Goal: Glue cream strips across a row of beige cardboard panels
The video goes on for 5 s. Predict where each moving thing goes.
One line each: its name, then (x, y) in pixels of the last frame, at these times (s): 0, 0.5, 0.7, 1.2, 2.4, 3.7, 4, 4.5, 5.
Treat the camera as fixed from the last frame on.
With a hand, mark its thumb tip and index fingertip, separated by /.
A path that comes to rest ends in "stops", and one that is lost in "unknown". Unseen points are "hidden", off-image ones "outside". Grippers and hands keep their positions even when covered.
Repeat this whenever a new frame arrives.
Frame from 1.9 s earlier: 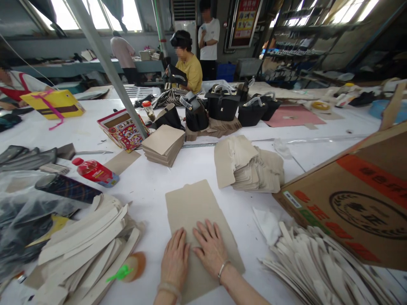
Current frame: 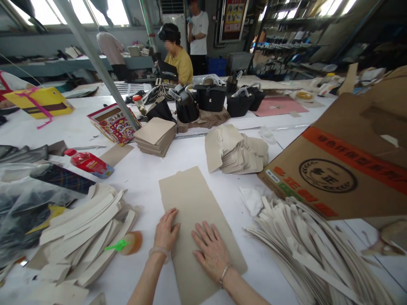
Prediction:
batch of overlapping beige cardboard panels: (197, 229) (199, 233) (200, 234) (200, 236) (203, 251) (209, 262) (210, 263) (212, 270) (214, 269)
left hand: (175, 224)/(177, 212) (186, 238)/(191, 230) (187, 239)/(191, 231) (189, 243)/(190, 231) (186, 289)/(191, 278) (190, 294)/(191, 277) (191, 293)/(191, 277) (191, 295)/(193, 278) outside/(199, 294)

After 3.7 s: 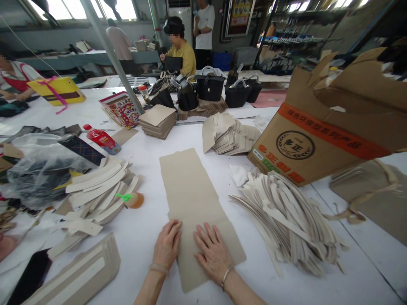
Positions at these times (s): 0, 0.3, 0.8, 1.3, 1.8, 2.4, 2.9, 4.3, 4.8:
batch of overlapping beige cardboard panels: (195, 212) (196, 213) (197, 216) (198, 213) (196, 216) (199, 222) (201, 223) (202, 222) (198, 228)
left hand: (179, 234)/(181, 224) (180, 234)/(181, 224) (180, 234)/(182, 225) (182, 244)/(186, 234) (188, 248)/(187, 236) (188, 251)/(187, 238) (191, 265)/(192, 249) outside/(195, 292) unknown

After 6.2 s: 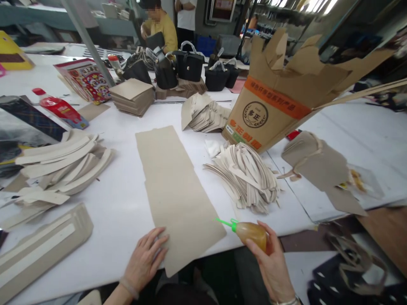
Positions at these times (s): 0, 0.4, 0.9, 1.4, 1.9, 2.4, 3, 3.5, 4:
amber glue bottle with green nozzle: (251, 236) (241, 246) (236, 245) (236, 242) (239, 244) (230, 242) (199, 265) (211, 243) (183, 236)
left hand: (164, 252)/(168, 239) (164, 252)/(168, 238) (164, 252)/(169, 238) (164, 252)/(169, 238) (164, 252)/(169, 238) (164, 252)/(169, 239) (162, 256)/(168, 239) (160, 256)/(163, 245) (159, 255)/(162, 245)
right hand: (251, 241)/(260, 224) (240, 254)/(244, 235) (240, 251)/(238, 234) (240, 248)/(237, 232) (239, 248)/(238, 232) (230, 249)/(236, 231) (201, 270)/(197, 253) (210, 245)/(217, 230) (183, 241)/(181, 225)

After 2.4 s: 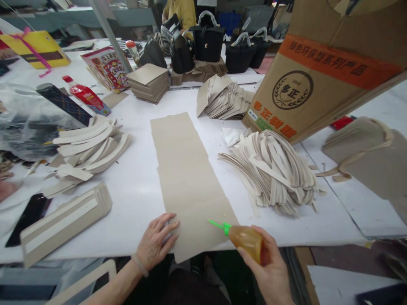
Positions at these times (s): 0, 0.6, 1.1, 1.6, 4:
amber glue bottle with green nozzle: (245, 241) (206, 260) (220, 239) (187, 225) (220, 184)
left hand: (172, 238)/(178, 226) (170, 241)/(177, 226) (169, 241)/(171, 230) (167, 240)/(171, 231) (171, 236)/(171, 226)
right hand: (245, 250)/(254, 230) (210, 266)/(206, 247) (221, 242)/(230, 225) (191, 231)/(190, 214) (216, 186)/(229, 177)

